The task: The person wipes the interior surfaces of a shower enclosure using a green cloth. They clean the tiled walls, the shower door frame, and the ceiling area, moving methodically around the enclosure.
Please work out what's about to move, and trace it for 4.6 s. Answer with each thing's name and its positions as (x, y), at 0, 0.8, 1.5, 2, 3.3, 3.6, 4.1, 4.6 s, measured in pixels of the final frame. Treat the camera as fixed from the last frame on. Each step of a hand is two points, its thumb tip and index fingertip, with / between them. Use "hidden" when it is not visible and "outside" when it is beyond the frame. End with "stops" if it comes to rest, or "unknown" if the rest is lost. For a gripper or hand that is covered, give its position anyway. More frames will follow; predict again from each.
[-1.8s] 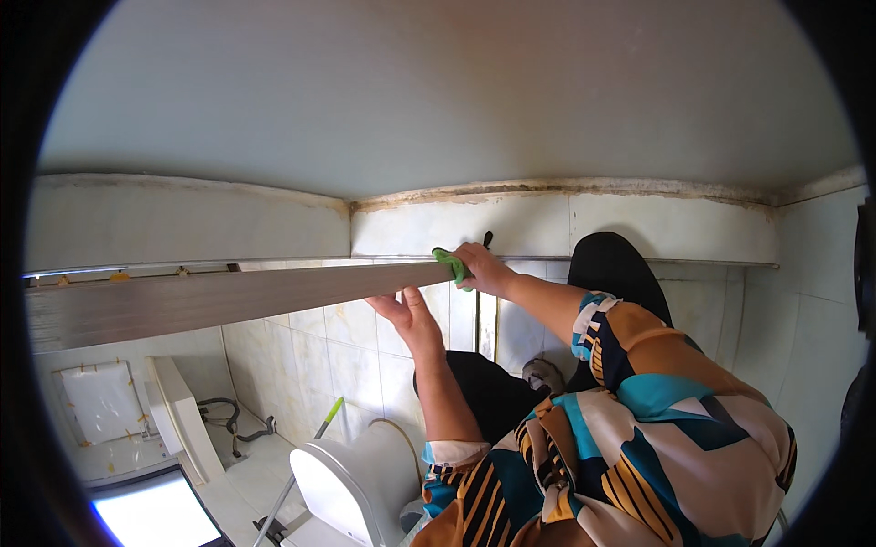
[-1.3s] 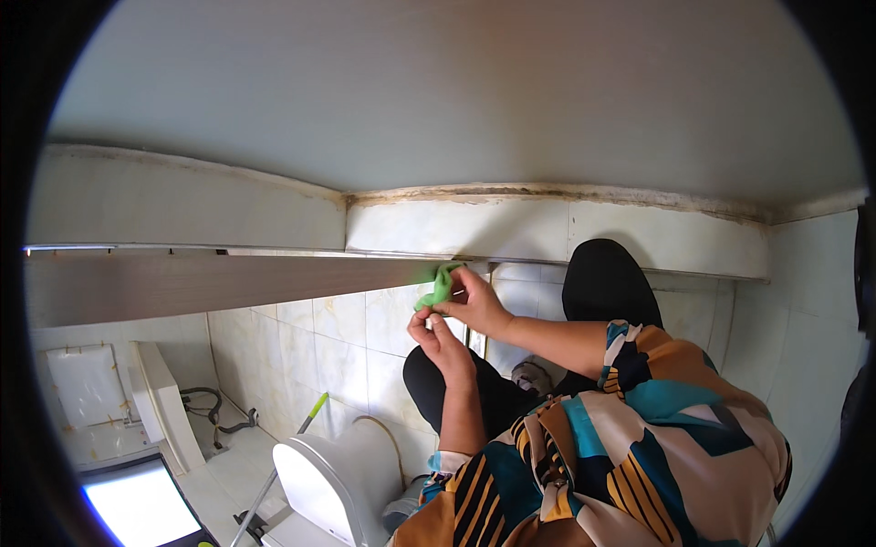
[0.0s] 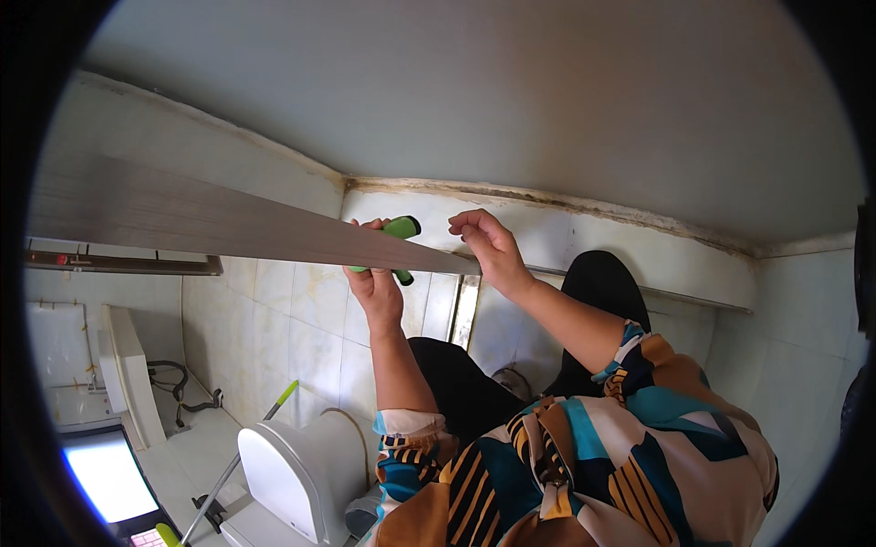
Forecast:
green cloth with black trim: (393, 238) (446, 286) (505, 249) (560, 235) hidden (513, 61) outside (468, 155)
left hand: (377, 252)/(351, 228) (442, 280)/(437, 274) (476, 244)/(489, 220) (535, 228)/(538, 214) (554, 120)/(511, 55) (531, 133)/(471, 83) (513, 186)/(460, 147) (464, 264)/(447, 244)
right hand: (463, 230)/(452, 225) (489, 227)/(478, 222) (522, 235)/(518, 223) (575, 228)/(562, 210) unknown

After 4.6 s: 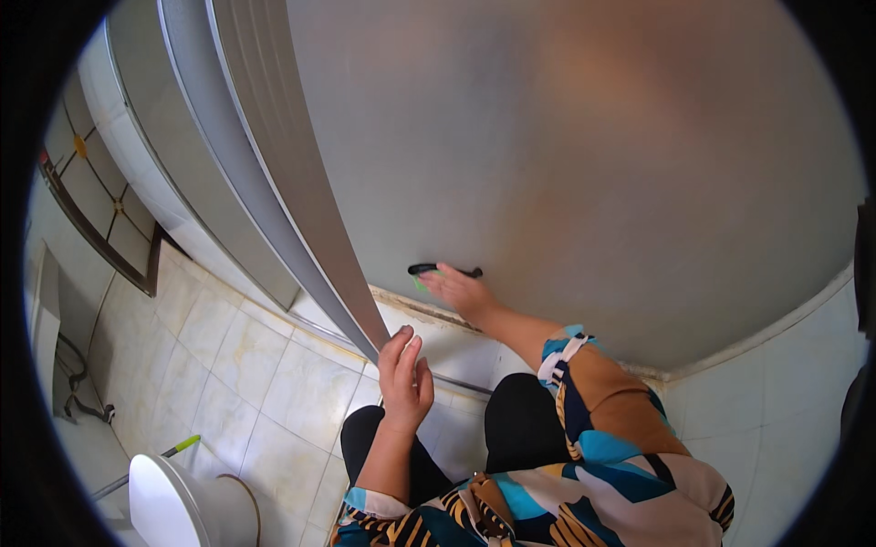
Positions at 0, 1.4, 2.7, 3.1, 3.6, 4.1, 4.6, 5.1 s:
green cloth with black trim: (430, 278) (538, 283) (746, 227) (710, 250) (767, 181) (830, 122) (765, 54) hidden
left hand: (420, 357)/(417, 336) (335, 279)/(254, 241) (268, 135)/(222, 102) (277, 159)/(218, 117) (284, 199)/(244, 168) (304, 265)/(237, 253) (676, 11)/outside unknown
right hand: (448, 290)/(422, 276) (546, 298)/(526, 280) (703, 229)/(739, 209) (671, 256)/(703, 237) (730, 180)/(762, 159) (805, 113)/(826, 104) (763, 79)/(762, 32) unknown

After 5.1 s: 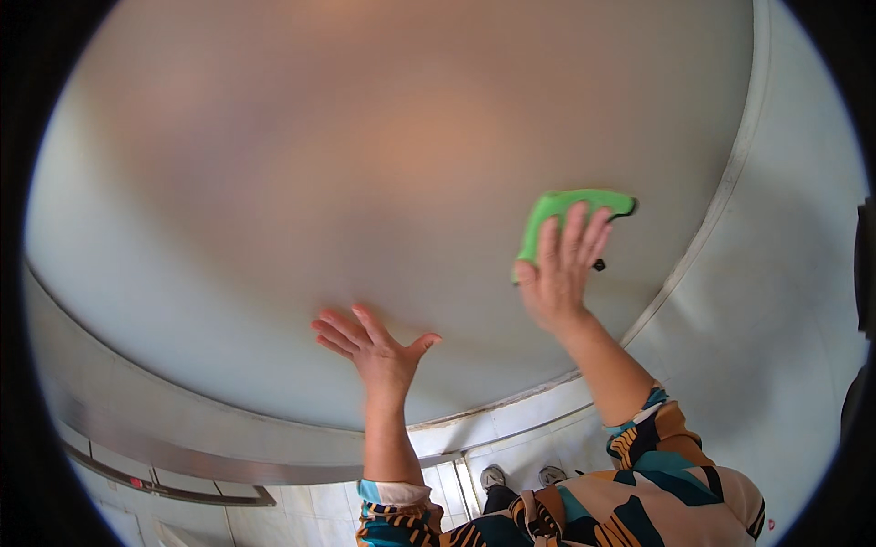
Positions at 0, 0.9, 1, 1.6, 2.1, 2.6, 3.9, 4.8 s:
green cloth with black trim: (568, 223) (426, 257) (439, 243) (595, 170) (593, 176) (585, 194) (414, 235) (360, 279)
left hand: (436, 336)/(348, 308) (436, 325)/(358, 290) (434, 325)/(355, 290) (443, 285)/(390, 253) (416, 296)/(392, 257) (418, 296)/(394, 255) (404, 317)/(375, 290) (397, 310)/(370, 279)
right hand: (508, 263)/(531, 216) (425, 288)/(402, 263) (441, 276)/(417, 251) (561, 207)/(566, 165) (553, 215)/(562, 172) (540, 233)/(553, 187) (404, 275)/(376, 244) (404, 307)/(382, 286)

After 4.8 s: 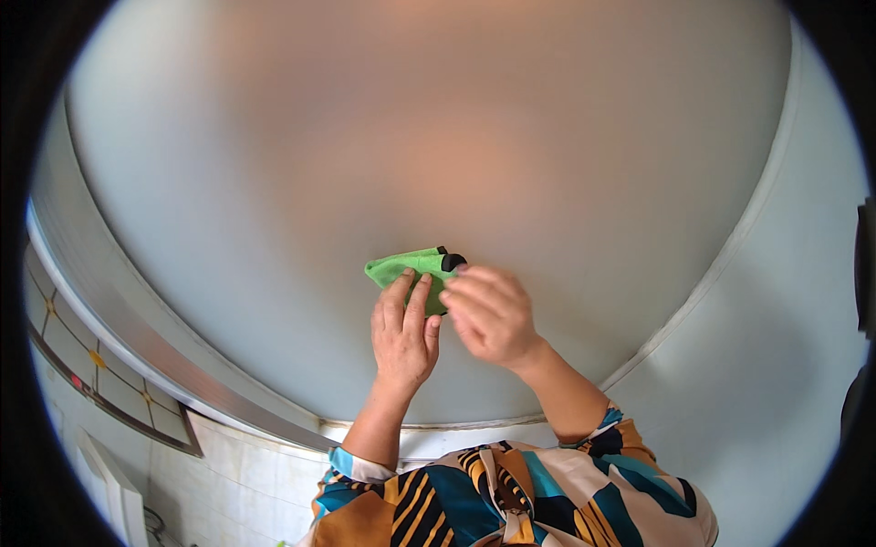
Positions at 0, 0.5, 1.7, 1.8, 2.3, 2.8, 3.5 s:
green cloth with black trim: (415, 275) (411, 282) (435, 295) (433, 300) (428, 321) (435, 337) (445, 325)
left hand: (435, 311)/(426, 278) (421, 307)/(422, 290) (412, 300)/(407, 287) (413, 304)/(406, 291) (410, 321)/(388, 312) (403, 329)/(402, 305) (415, 306)/(409, 296)
right hand: (451, 309)/(443, 287) (435, 302)/(431, 294) (454, 315)/(452, 288) (453, 317)/(451, 291) (446, 326)/(449, 307) (459, 318)/(465, 309) (473, 316)/(484, 292)

